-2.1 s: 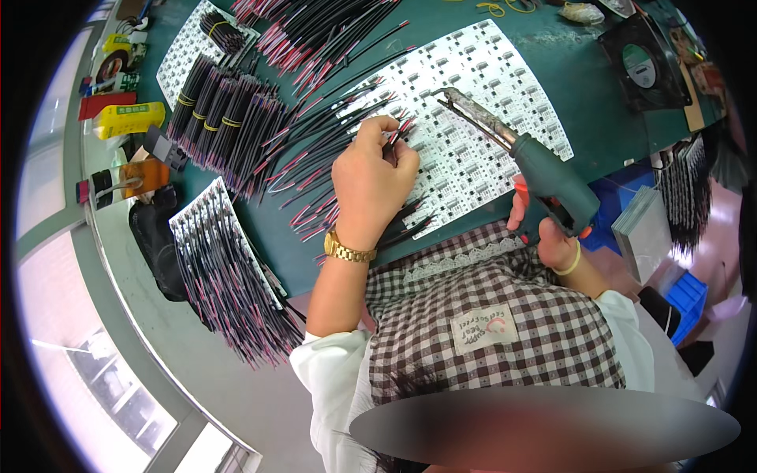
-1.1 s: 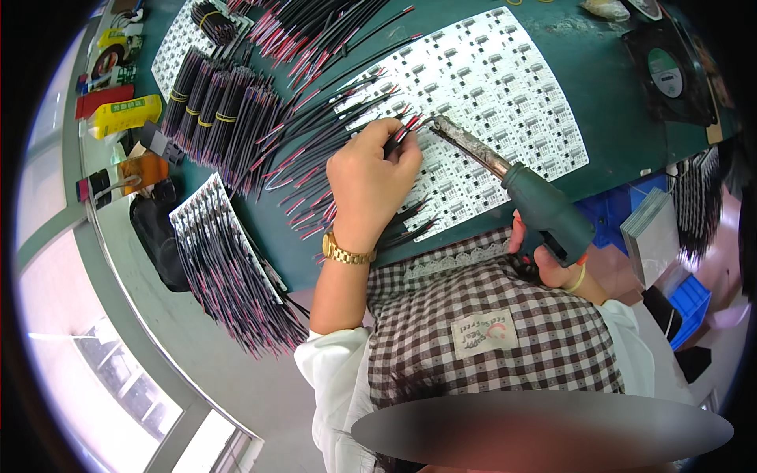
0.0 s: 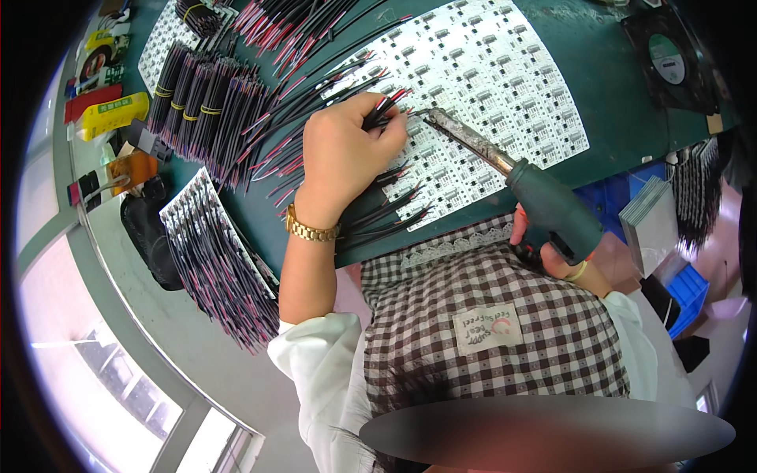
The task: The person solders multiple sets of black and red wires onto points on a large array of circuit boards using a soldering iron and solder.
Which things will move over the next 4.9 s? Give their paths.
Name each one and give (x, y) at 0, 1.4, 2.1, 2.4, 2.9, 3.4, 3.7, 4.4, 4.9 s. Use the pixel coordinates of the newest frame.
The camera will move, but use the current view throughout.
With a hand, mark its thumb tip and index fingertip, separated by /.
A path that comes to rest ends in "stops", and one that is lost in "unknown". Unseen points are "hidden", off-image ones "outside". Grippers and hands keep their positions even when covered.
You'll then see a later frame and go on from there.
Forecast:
green soldering gun: (532, 189) (544, 188) (541, 194) (585, 196) (568, 195) (555, 198) (552, 193) (553, 197) (539, 199)
bunch of black wires with red tips: (375, 116) (381, 110) (382, 121) (383, 121) (393, 141) (386, 140) (379, 142) (385, 147) (394, 148)
left hand: (398, 120)/(391, 116) (393, 120)/(390, 109) (405, 125)/(395, 108) (390, 125)/(391, 104) (398, 148)/(386, 134) (396, 145)/(380, 138) (398, 141)/(375, 136) (396, 141)/(394, 131) (403, 146)/(399, 132)
right hand: (540, 263)/(515, 203) (551, 262)/(518, 196) (540, 265)/(516, 217) (569, 261)/(547, 183) (565, 267)/(537, 191) (552, 261)/(529, 195) (552, 263)/(527, 194) (548, 262)/(529, 198) (541, 262)/(522, 208)

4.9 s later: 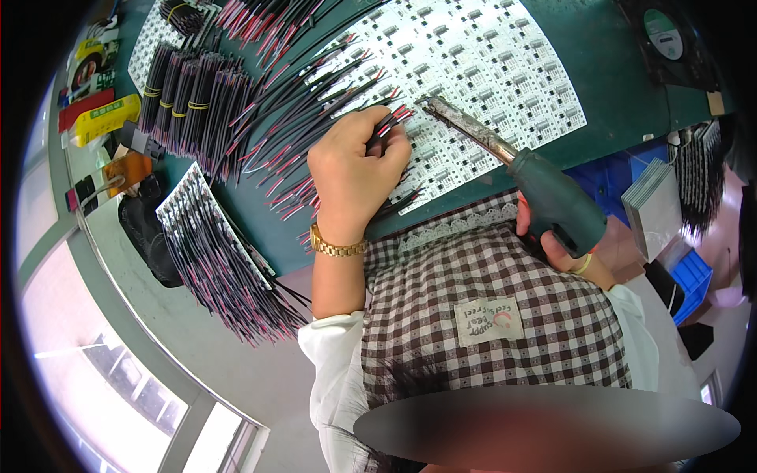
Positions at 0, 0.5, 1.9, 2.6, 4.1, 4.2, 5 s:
green soldering gun: (536, 180) (535, 182) (549, 186) (570, 183) (553, 182) (550, 182) (549, 206)
bunch of black wires with red tips: (381, 131) (380, 131) (378, 119) (376, 114) (370, 113) (356, 110) (409, 160)
left hand: (390, 129)/(385, 114) (389, 127)/(386, 113) (394, 122)/(390, 111) (395, 122)/(391, 113) (384, 115)/(373, 102) (370, 107)/(356, 96) (414, 149)/(402, 144)
right hand: (539, 246)/(519, 189) (534, 247)/(519, 202) (548, 254)/(528, 184) (566, 259)/(535, 187) (547, 256)/(531, 185) (544, 254)/(529, 186) (550, 262)/(532, 203)

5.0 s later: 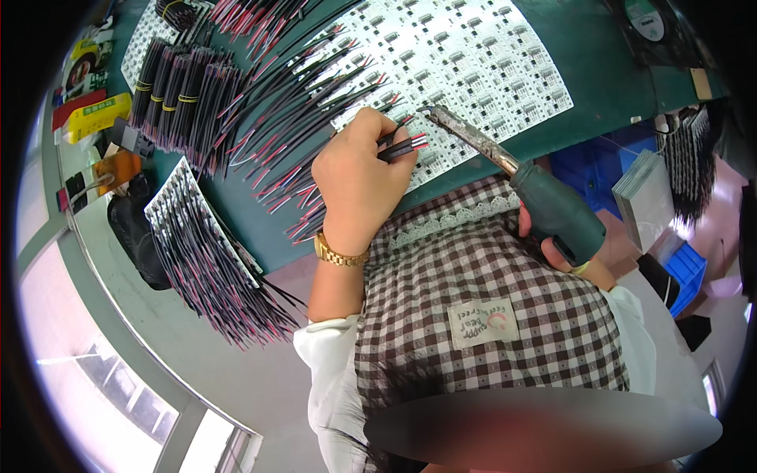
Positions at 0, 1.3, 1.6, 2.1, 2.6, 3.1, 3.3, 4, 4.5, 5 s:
green soldering gun: (537, 190) (538, 192) (536, 192) (552, 192) (538, 193) (594, 200) (592, 186) (550, 188) (554, 205) (564, 203)
bunch of black wires with red tips: (394, 149) (384, 131) (391, 130) (387, 120) (384, 123) (384, 122) (341, 117) (378, 144) stops
left hand: (399, 139)/(387, 133) (398, 135)/(389, 128) (400, 135)/(390, 122) (397, 132)/(388, 123) (395, 131)/(386, 120) (393, 130)/(384, 118) (366, 114)/(352, 102) (392, 136)/(385, 127) (391, 142)/(387, 136) (396, 146)/(384, 137)
right hand: (541, 246)/(519, 190) (537, 249)/(524, 216) (533, 256)/(521, 214) (547, 256)/(526, 189) (529, 255)/(518, 213) (539, 221)/(539, 184) (545, 217)/(554, 170) (516, 216)/(521, 190) (536, 225)/(533, 200) (540, 219)/(537, 204)

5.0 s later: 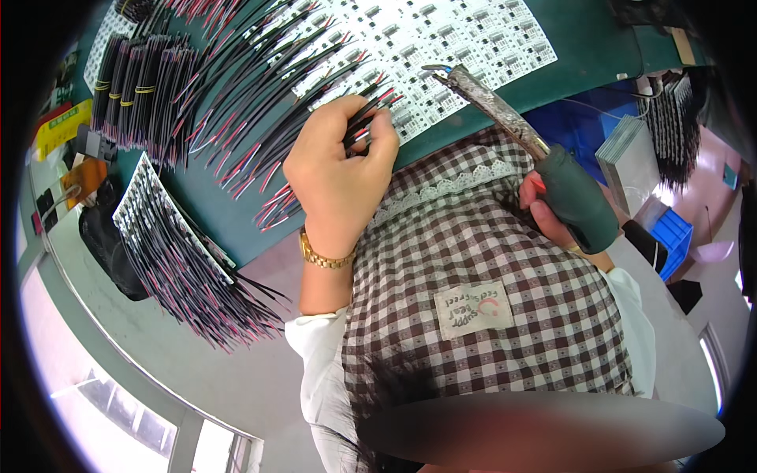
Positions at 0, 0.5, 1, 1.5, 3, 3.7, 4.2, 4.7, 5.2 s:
green soldering gun: (563, 175) (534, 178) (553, 181) (546, 174) (537, 169) (552, 174) (542, 172) (586, 155) (559, 170)
bunch of black wires with red tips: (360, 122) (369, 121) (377, 117) (360, 113) (364, 117) (367, 108) (368, 111) (372, 107) (373, 146)
left hand: (378, 118)/(364, 108) (379, 117)/(369, 111) (385, 115)/(376, 106) (381, 114)/(370, 109) (378, 113)/(368, 106) (382, 111)/(373, 103) (386, 115)/(380, 100) (383, 109)/(377, 95) (389, 137)/(378, 128)
right hand: (538, 193)/(535, 177) (513, 211)/(512, 180) (525, 200)/(528, 183) (528, 212)/(526, 188) (517, 211)/(516, 191) (543, 208)/(528, 177) (524, 213)/(522, 186) (554, 196)/(548, 147) (536, 210)/(524, 157)

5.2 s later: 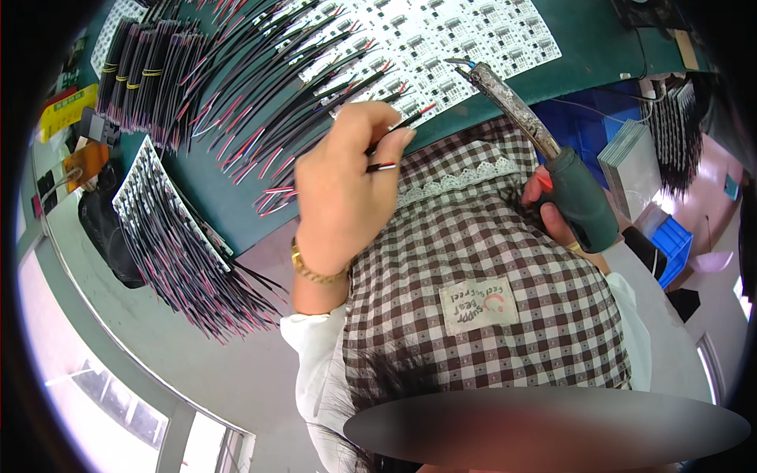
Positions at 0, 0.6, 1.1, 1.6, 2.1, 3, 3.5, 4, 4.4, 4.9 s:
green soldering gun: (570, 177) (554, 182) (555, 188) (553, 186) (567, 195) (559, 190) (557, 188) (580, 190) (565, 194) (555, 194)
right hand: (543, 215)/(536, 161) (535, 219)/(535, 202) (537, 225)/(539, 194) (532, 223)/(533, 204) (539, 220)/(534, 187) (535, 230)/(535, 203) (534, 228)/(534, 208) (543, 226)/(540, 189) (546, 229)/(537, 194) (535, 232)/(535, 212)

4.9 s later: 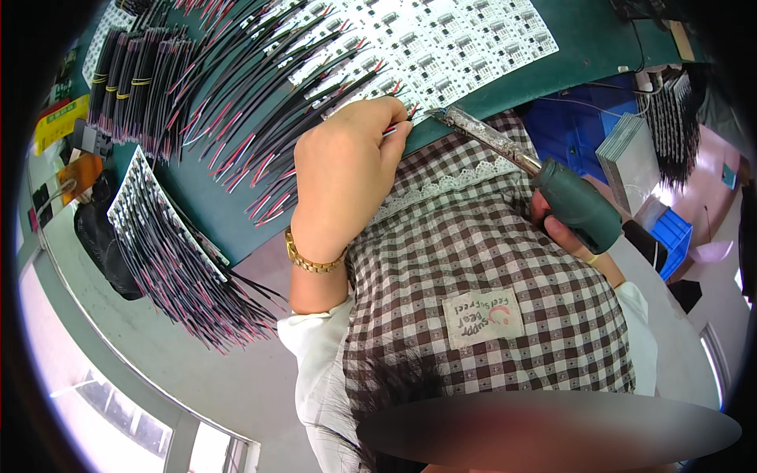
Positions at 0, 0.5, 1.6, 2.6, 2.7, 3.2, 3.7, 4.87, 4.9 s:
green soldering gun: (559, 186) (591, 161) (592, 95) (603, 94) (605, 96) (600, 93) (582, 94) outside (538, 4)
bunch of black wires with red tips: (388, 130) (397, 128) (431, 408) hidden hidden outside stops
bunch of black wires with purple tips: hidden hidden hidden hidden hidden (199, 62) (165, 157) (361, 15) (361, 14)
left hand: (401, 125)/(395, 118) (406, 128)/(402, 116) outside outside (215, 27)/(197, 27) (186, 46)/(182, 59) (128, 154)/(128, 137) (344, 27)/outside (346, 21)/outside
right hand: (541, 226)/(540, 205) (562, 201)/(550, 157) (575, 137)/(554, 98) (587, 131)/(566, 93) (584, 131)/(566, 95) (583, 130)/(563, 93) (569, 142)/(545, 103) (538, 54)/(505, 14) (542, 65)/(509, 22)

